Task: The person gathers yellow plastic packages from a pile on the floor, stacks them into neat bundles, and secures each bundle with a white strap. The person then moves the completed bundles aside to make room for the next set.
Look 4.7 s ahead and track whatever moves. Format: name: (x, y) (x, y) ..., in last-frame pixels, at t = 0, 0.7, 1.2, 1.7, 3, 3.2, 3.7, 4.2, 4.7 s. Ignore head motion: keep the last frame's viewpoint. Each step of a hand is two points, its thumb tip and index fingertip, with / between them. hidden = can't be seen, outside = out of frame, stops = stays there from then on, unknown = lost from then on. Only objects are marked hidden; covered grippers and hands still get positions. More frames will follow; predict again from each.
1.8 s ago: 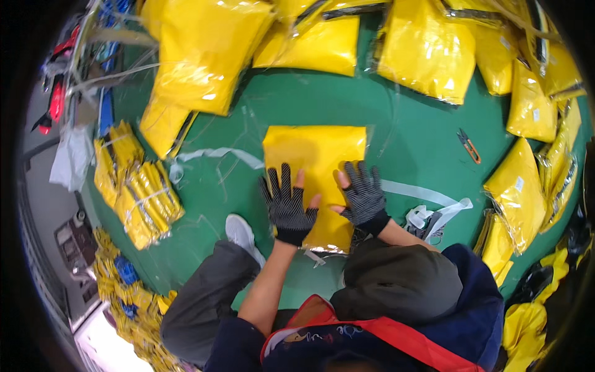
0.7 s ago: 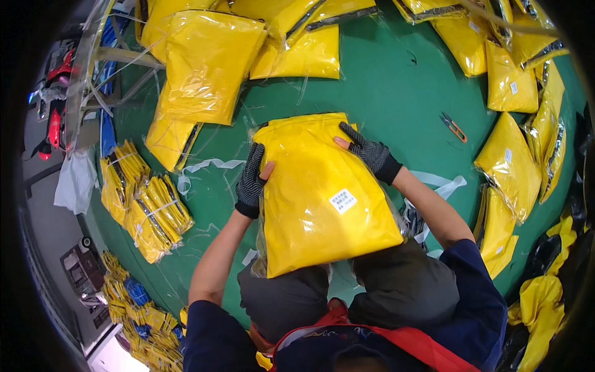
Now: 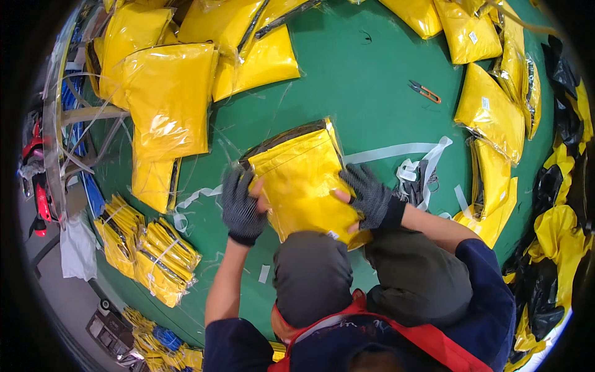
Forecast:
stack of yellow plastic packages: hidden (296, 181) (340, 197) (340, 197) (340, 197) (340, 197) (340, 197) (315, 181) (289, 164)
yellow plastic package: (299, 184) (308, 166) (340, 197) (340, 197) (340, 197) (340, 197) (340, 197) hidden hidden
yellow plastic package: hidden hidden hidden hidden (387, 86) (366, 74) (341, 60) (294, 195) (296, 162)
left hand: (269, 194)/(262, 174) (310, 152)/(295, 130) unknown
right hand: (345, 223)/(336, 181) (356, 224)/(340, 198) unknown

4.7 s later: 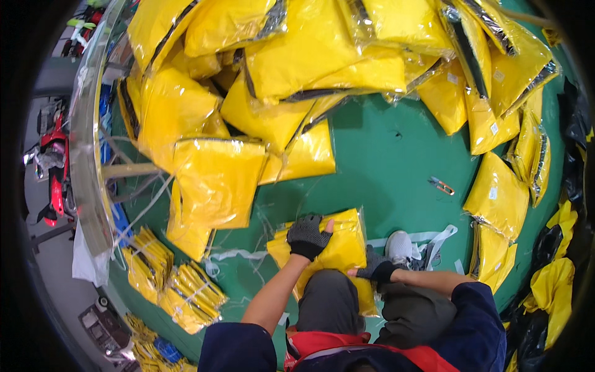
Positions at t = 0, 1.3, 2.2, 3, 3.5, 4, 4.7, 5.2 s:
stack of yellow plastic packages: (325, 256) (347, 243) (347, 243) (347, 243) (338, 261) (317, 256) stops
yellow plastic package: (330, 251) (346, 243) (346, 243) hidden hidden hidden hidden hidden
yellow plastic package: (302, 46) (411, 156) (384, 149) (309, 291) (325, 264) (325, 259) (325, 259) hidden
yellow plastic package: (489, 251) (489, 251) (489, 251) (489, 251) (489, 251) (483, 249) (490, 274) (488, 237)
yellow plastic package: (497, 195) (497, 195) (497, 195) (497, 195) (497, 195) (497, 195) (470, 225) hidden
left hand: (330, 223)/(319, 220) (343, 173)/(343, 170) (340, 152)/(354, 145) (287, 303)/(266, 291) (346, 238)/(334, 219) (427, 198)/(427, 181) (429, 235)/(426, 226) (490, 225)/(480, 217)
right hand: (350, 275)/(351, 251) (425, 130)/(409, 108) (408, 102)/(394, 102) (351, 290)/(357, 264) (347, 270)/(353, 245) (488, 271)/(477, 280) (504, 283)/(504, 272) (488, 267)/(478, 256)

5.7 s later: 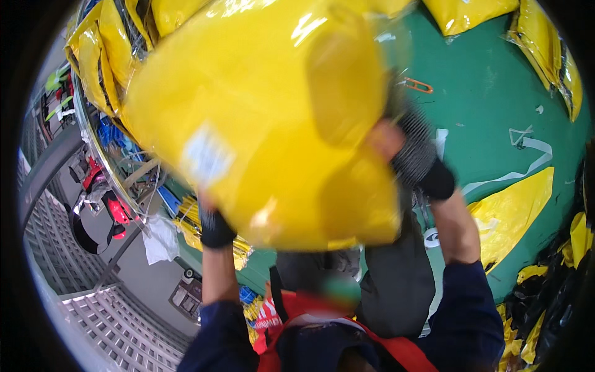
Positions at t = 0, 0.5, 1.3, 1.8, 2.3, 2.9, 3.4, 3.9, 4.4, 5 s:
stack of yellow plastic packages: (307, 182) (307, 182) (294, 180) (294, 170) (289, 185) stops
yellow plastic package: (270, 126) (294, 227) (287, 188) (287, 175) (276, 188) (276, 188) (276, 188) (276, 188) (276, 188) hidden
yellow plastic package: hidden hidden hidden outside outside (267, 61) (319, 84) (284, 64) (254, 49) (243, 252)
yellow plastic package: (192, 71) (192, 71) (192, 71) (192, 71) (192, 71) (192, 71) (192, 71) (217, 38) hidden hidden
left hand: (212, 176)/(224, 154) (287, 246)/(290, 239) (296, 182)/(281, 163) (308, 173)/(295, 155) (240, 103)/(252, 99) (188, 134)/(216, 107) (185, 70)/(173, 76) (236, 77)/(243, 75) (207, 55)/(221, 54) (236, 262)/(245, 253)
right hand: (369, 159)/(381, 97) (321, 230)/(330, 195) (321, 202)/(346, 182) (324, 186)/(348, 171) outside (322, 50)/(328, 42) (327, 61)/(384, 53) (327, 81)/(339, 55) (255, 27)/(267, 35) (252, 292)/(283, 237)

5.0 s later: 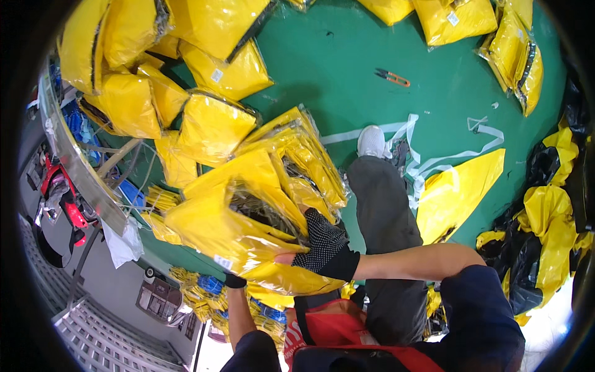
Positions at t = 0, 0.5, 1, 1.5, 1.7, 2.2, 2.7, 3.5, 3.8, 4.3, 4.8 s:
stack of yellow plastic packages: (299, 158) (299, 158) (281, 170) (283, 155) (284, 151) (275, 170) stops
yellow plastic package: (246, 228) (272, 196) (277, 184) (284, 162) (285, 160) (286, 169) (286, 169) hidden hidden hidden hidden
white strap: (339, 138) (339, 138) (339, 138) (339, 138) (339, 138) (376, 127) (357, 148) (334, 217) (321, 208) (258, 216) (275, 197)
left hand: (228, 243)/(234, 234) (254, 217)/(233, 208) (280, 161)/(259, 141) (286, 156)/(269, 139) (290, 152)/(273, 137) (226, 174)/(233, 173) (230, 192)/(233, 188) (328, 199)/(331, 182) (314, 195)/(312, 188) (292, 265)/(300, 270) (269, 242)/(273, 240)
right hand: (279, 259)/(299, 202) (298, 209)/(316, 176) (292, 207)/(325, 175) (296, 188)/(325, 163) (313, 169)/(324, 158) (379, 135)/(379, 134) (364, 136)/(369, 132) (313, 225)/(319, 201) (312, 250)/(313, 253) (238, 108)/(247, 126) (381, 260)/(377, 249)

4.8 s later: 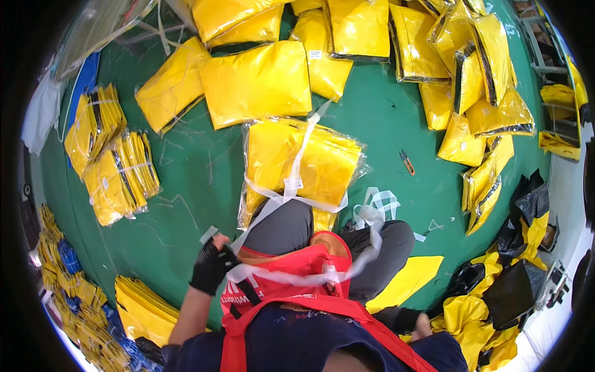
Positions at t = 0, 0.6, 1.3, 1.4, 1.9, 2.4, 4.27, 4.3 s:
stack of yellow plastic packages: (299, 169) (286, 167) (295, 178) (295, 182) (302, 184) (306, 177) (273, 154) (273, 154)
white strap: (292, 186) (267, 204) (292, 196) (297, 196) (291, 183) (321, 167) (278, 124) (278, 123)
left hand: (225, 244)/(227, 245) (254, 222)/(256, 227) (269, 254)/(269, 256) (274, 257)/(275, 255) (293, 269)/(291, 267) (294, 231)/(286, 223) (194, 191)/(200, 200) (194, 194)/(201, 203)
right hand: (368, 303)/(364, 292) (311, 185)/(303, 195) (302, 119)/(303, 125) (307, 117)/(308, 124) (309, 120)/(316, 125) (296, 108)/(301, 110) (346, 124)/(348, 143) (351, 129)/(352, 148)

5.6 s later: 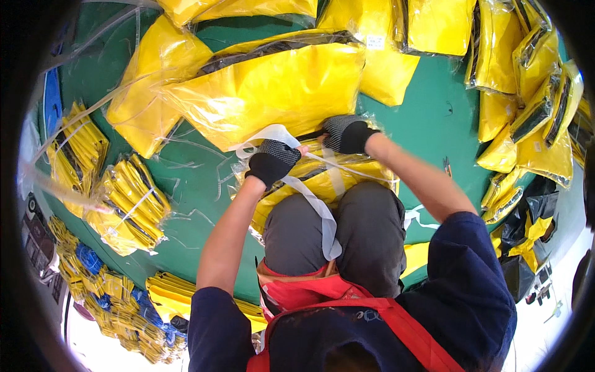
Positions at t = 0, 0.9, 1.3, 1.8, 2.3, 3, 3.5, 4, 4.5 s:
white strap: (327, 166) (326, 167) (329, 163) (330, 168) (328, 207) (289, 248) (193, 165) (227, 172) (233, 182)
left hand: (305, 150)/(290, 154) (315, 152)/(303, 153) (292, 157)/(289, 150) (252, 277)/(246, 282) (270, 216)/(270, 215) (235, 254)/(240, 249) (148, 210)/(148, 196) (245, 217)/(244, 212) (244, 221)/(250, 213)
right hand: (324, 140)/(328, 136) (326, 150)/(333, 144) (329, 146)/(336, 142) (353, 178)/(363, 176) (322, 266)/(325, 256) (235, 209)/(242, 203) (233, 202)/(239, 194) (242, 216)/(245, 210) (240, 208)/(238, 203)

